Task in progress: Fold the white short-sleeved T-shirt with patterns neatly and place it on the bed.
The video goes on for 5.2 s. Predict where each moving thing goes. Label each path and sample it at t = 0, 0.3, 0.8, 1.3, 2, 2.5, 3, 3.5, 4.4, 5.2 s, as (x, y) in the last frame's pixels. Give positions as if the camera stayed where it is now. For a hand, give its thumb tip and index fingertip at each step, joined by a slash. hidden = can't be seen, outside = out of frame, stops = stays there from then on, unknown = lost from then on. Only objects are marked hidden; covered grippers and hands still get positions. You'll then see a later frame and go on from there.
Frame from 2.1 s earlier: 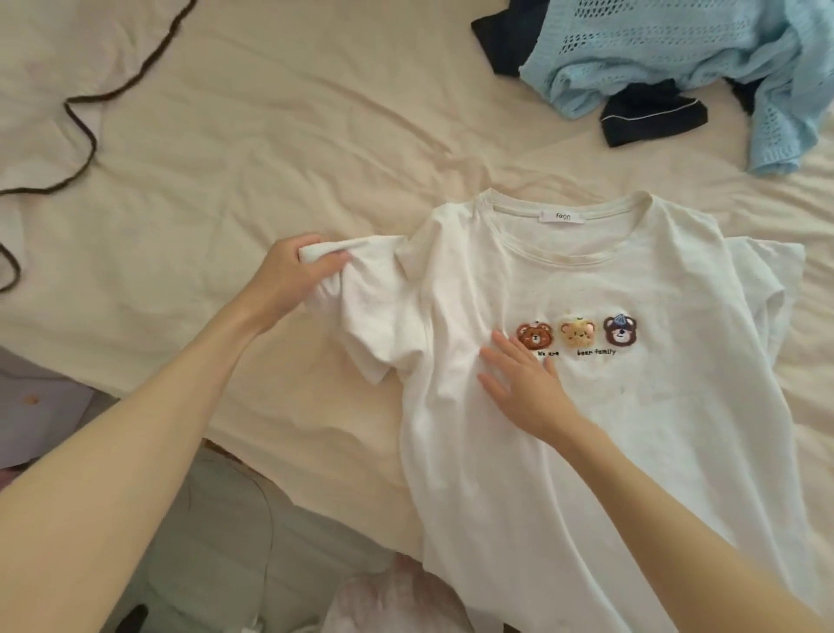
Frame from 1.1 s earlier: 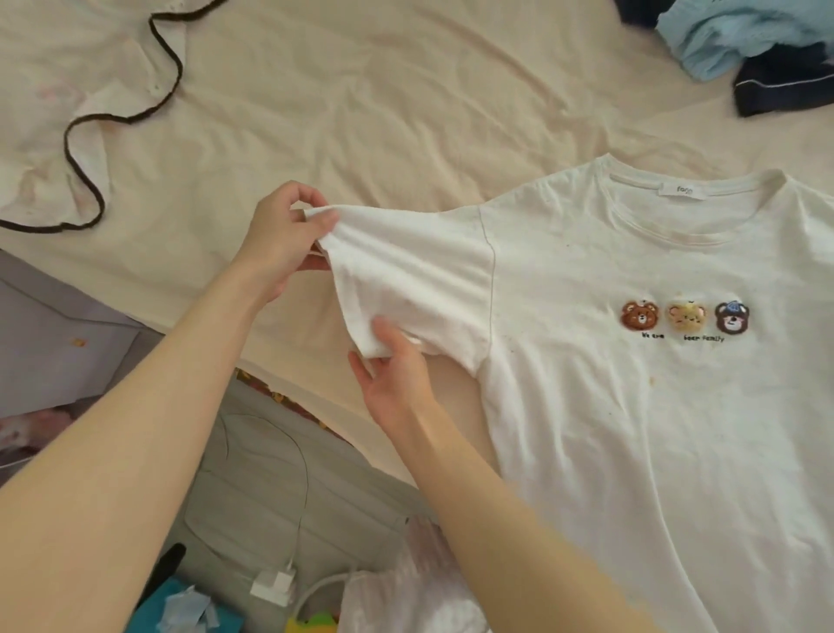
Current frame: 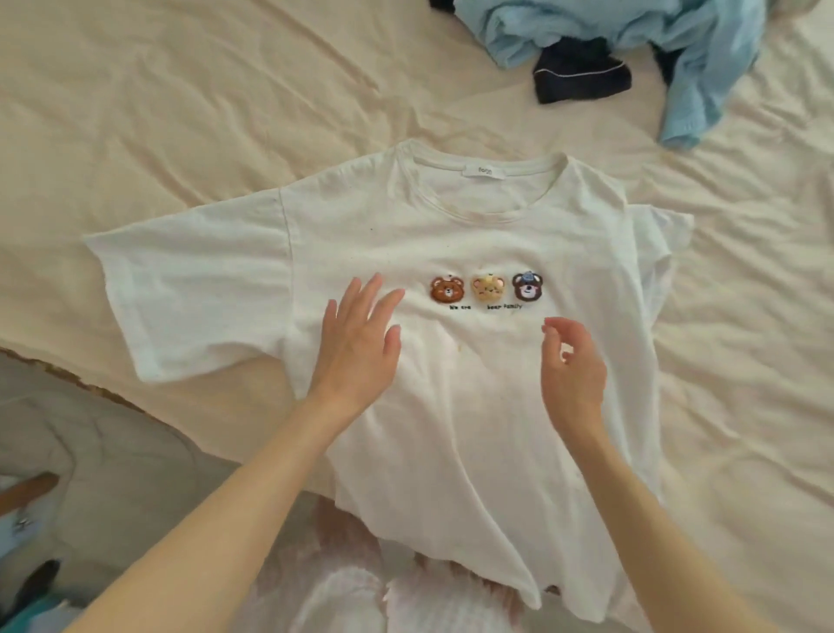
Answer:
white T-shirt with bear patterns: (476, 365) (475, 363) (526, 368) (521, 373) (607, 369) (579, 368) (532, 385) (543, 443) (569, 475) (663, 573)
left hand: (391, 323)/(395, 287) (512, 357)/(501, 313) (505, 361)/(498, 315) (606, 272)/(597, 255) (795, 205)/(791, 202) (682, 310)/(692, 279) (637, 468)/(616, 429) (602, 632)/(595, 601) (606, 625)/(611, 628) outside
right hand: (552, 330)/(541, 320) (665, 325)/(646, 330) (786, 305)/(784, 317) (736, 344)/(734, 347) (765, 334)/(775, 332) (757, 345)/(745, 351) (675, 446)/(671, 450) (669, 579)/(614, 585) outside outside

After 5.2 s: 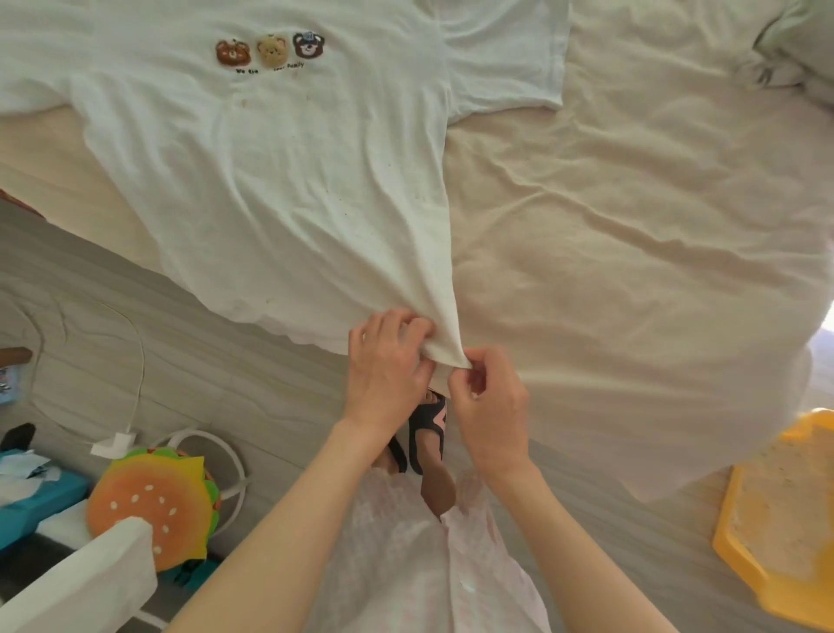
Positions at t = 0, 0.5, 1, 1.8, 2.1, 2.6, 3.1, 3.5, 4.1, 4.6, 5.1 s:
white T-shirt with bear patterns: (293, 157) (277, 149) (291, 152) (275, 156) (279, 154) (295, 165) (286, 159) (266, 144) (252, 149) (228, 136) (252, 165)
left hand: (422, 352)/(424, 331) (346, 365)/(369, 346) (324, 354)/(335, 340) (211, 355)/(229, 338) (179, 332)/(182, 315) (357, 307)/(344, 277) (307, 328)/(323, 304) (177, 324)/(171, 311) (53, 365)/(74, 315) outside outside
right hand: (466, 362)/(460, 357) (457, 348)/(443, 349) (537, 349)/(495, 343) (540, 316)/(537, 330) (569, 279)/(548, 277) (576, 266)/(560, 260) (582, 260)/(560, 250) (592, 231)/(574, 216) (620, 202)/(603, 182) (574, 268)/(549, 232) (576, 357)/(546, 330)

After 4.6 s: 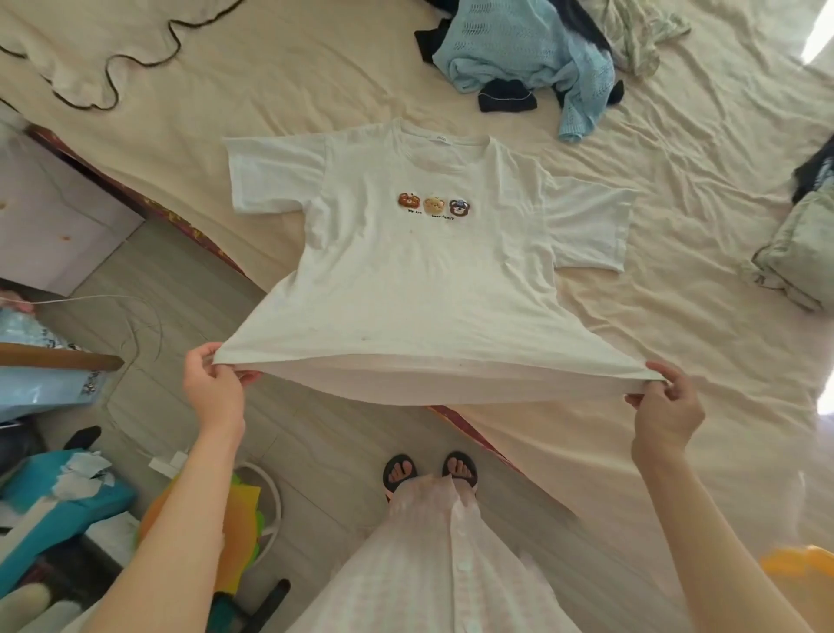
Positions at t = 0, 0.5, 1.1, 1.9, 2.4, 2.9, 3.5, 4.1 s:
white T-shirt with bear patterns: (433, 261) (434, 276) (430, 280) (440, 267) (440, 267) (428, 250) (433, 252) (423, 236)
left hand: (219, 360)/(220, 341) (209, 399)/(236, 391) (222, 420)/(250, 405) (296, 348)/(303, 340) (257, 227)/(255, 226) (254, 181)/(249, 182) (320, 234)/(327, 212) (304, 234)/(308, 220)
right hand: (658, 386)/(647, 363) (651, 443)/(628, 422) (633, 457)/(606, 429) (448, 323)/(458, 302) (321, 212)/(326, 193) (311, 193)/(314, 197) (397, 180)/(409, 182) (342, 142)/(346, 146)

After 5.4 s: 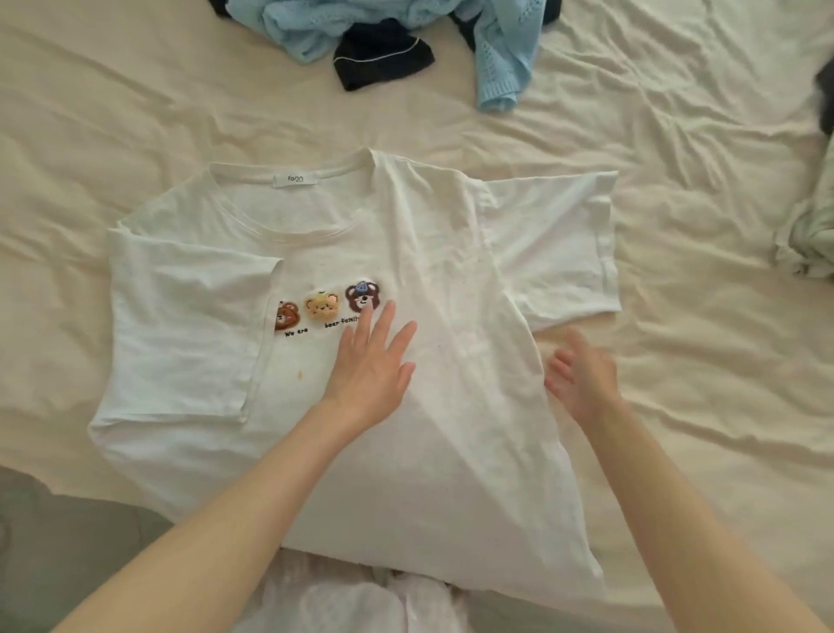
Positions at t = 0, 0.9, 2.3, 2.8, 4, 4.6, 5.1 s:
white T-shirt with bear patterns: (339, 378) (350, 364) (354, 380) (354, 380) (359, 402) (353, 485) (347, 547)
left hand: (409, 355)/(408, 311) (367, 223)/(347, 217) (201, 459)/(189, 420) (112, 479)/(125, 454) (191, 622)/(196, 627) outside outside
right hand: (562, 330)/(563, 339) (474, 360)/(466, 353) (474, 479)/(475, 444) (481, 487)/(491, 453) (588, 591)/(583, 586) outside/(666, 615) outside

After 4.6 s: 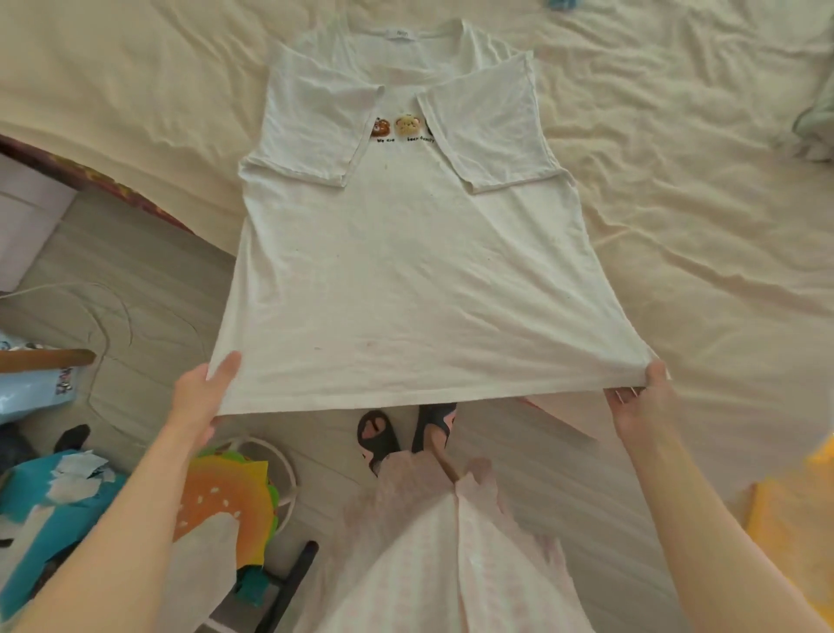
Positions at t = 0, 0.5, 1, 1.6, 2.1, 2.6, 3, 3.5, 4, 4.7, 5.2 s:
white T-shirt with bear patterns: (417, 228) (414, 234) (418, 127) (412, 119) (415, 124) (413, 147) (417, 144) (421, 154) (417, 139) (410, 144) (412, 115)
left hand: (236, 354)/(239, 360) (205, 370)/(222, 371) (171, 102)/(177, 88) (246, 113)/(232, 108) (252, 169)/(251, 173) (231, 183)/(219, 178) (302, 61)/(315, 42) (287, 56)/(276, 43) (249, 23)/(246, 26) (254, 49)/(247, 46) (229, 15)/(224, 14)
right hand: (652, 360)/(641, 354) (677, 362)/(663, 352) (673, 137)/(666, 127) (586, 125)/(587, 134) (566, 176)/(568, 170) (588, 187)/(592, 190) (531, 60)/(531, 43) (558, 63)/(562, 62) (562, 78)/(558, 55) (539, 64)/(545, 60) (573, 28)/(581, 26)

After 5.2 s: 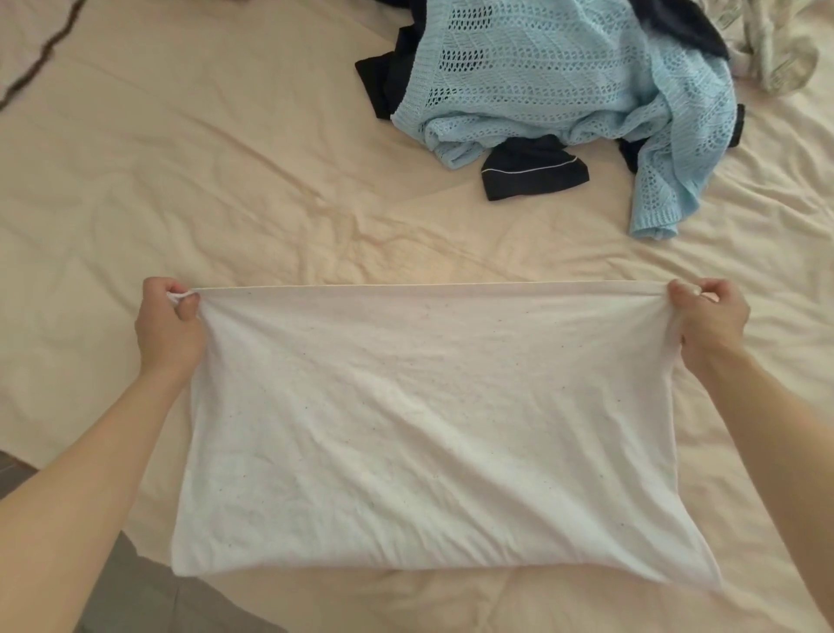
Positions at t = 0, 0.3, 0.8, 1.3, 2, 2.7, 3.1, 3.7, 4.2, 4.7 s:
white T-shirt with bear patterns: (438, 428) (435, 429) (435, 429) (427, 444) (473, 536) (562, 428) (579, 428) (592, 451) (637, 607) (606, 507)
left hand: (179, 295)/(175, 286) (233, 328)/(223, 287) (304, 496)/(296, 456) (218, 540)/(234, 557) (230, 516)/(217, 524) (499, 585)/(522, 510) (517, 575)/(526, 525) (489, 528)/(489, 513) outside (557, 502)/(538, 449)
right hand: (675, 278)/(693, 288) (644, 292)/(673, 271) (527, 483)/(529, 445) (595, 554)/(614, 514) (571, 603)/(566, 551) (670, 519)/(655, 520) (708, 562)/(710, 560) (681, 566)/(670, 547) outside (665, 534)/(651, 465)

